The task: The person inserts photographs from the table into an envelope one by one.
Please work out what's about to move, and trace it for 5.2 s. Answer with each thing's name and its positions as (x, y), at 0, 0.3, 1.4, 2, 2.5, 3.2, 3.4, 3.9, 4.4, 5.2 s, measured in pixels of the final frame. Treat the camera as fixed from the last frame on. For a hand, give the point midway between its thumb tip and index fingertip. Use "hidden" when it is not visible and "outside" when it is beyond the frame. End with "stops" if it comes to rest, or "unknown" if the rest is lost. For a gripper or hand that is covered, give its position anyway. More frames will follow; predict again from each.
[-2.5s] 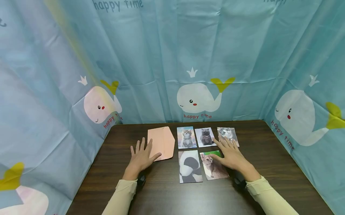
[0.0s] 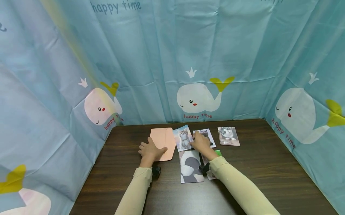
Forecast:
kitten photo with blue background: (183, 138) (184, 136) (177, 134) (174, 135) stops
right hand: (188, 142) (188, 138) (180, 138) (174, 140) (171, 139) (174, 139) (179, 139) (193, 137) (205, 138) (207, 143)

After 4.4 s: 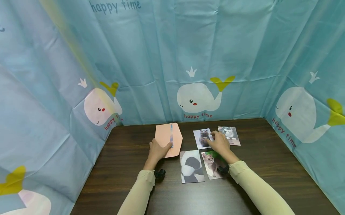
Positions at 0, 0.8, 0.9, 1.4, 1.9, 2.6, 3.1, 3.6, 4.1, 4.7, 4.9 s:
dark gray cat photo: (203, 139) (204, 138) (203, 138) (203, 138) (201, 138) (199, 135) (194, 132) (190, 132) (184, 133) (179, 134) (178, 134)
right hand: (206, 138) (208, 143) (207, 144) (207, 142) (208, 138) (204, 136) (200, 134) (196, 133) (189, 134) (184, 135) (182, 136)

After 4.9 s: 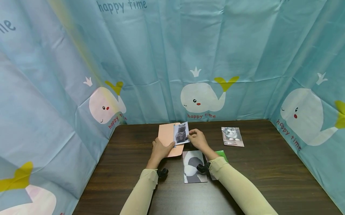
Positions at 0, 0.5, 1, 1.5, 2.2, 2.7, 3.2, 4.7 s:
right hand: (185, 135) (182, 136) (178, 137) (175, 137) (172, 138) (172, 137) (180, 139) (227, 138)

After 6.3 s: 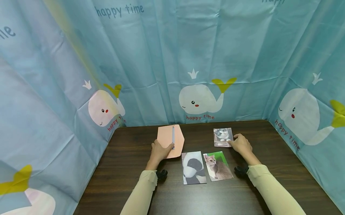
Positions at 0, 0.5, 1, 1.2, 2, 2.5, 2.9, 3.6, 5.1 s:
gray and white cat photo: (223, 137) (214, 136) (206, 133) (204, 133) (189, 133) (182, 134) (180, 134) (177, 135) (173, 135)
right hand: (230, 140) (220, 138) (212, 135) (209, 135) (194, 135) (188, 135) (183, 136) (178, 136) (170, 139)

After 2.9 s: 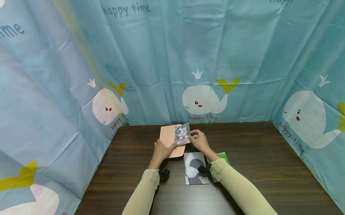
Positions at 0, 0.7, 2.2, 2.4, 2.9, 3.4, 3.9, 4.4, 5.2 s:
gray and white cat photo: (183, 134) (180, 135) (176, 135) stops
right hand: (186, 136) (181, 136) (173, 138) (173, 139) (180, 140) (190, 142) (201, 144) (213, 152) (224, 166)

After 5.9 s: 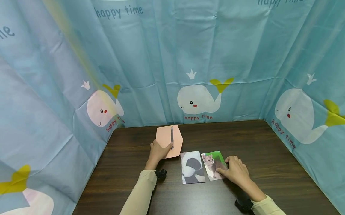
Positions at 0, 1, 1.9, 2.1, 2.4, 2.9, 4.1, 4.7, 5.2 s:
cat photo with green background: (215, 165) (212, 162) (199, 141) (194, 139) (188, 136) (179, 134) (174, 135) (172, 135) (171, 135)
right hand: (219, 168) (221, 160) (205, 140) (200, 138) (194, 136) (186, 134) (177, 136) (173, 138) (170, 139)

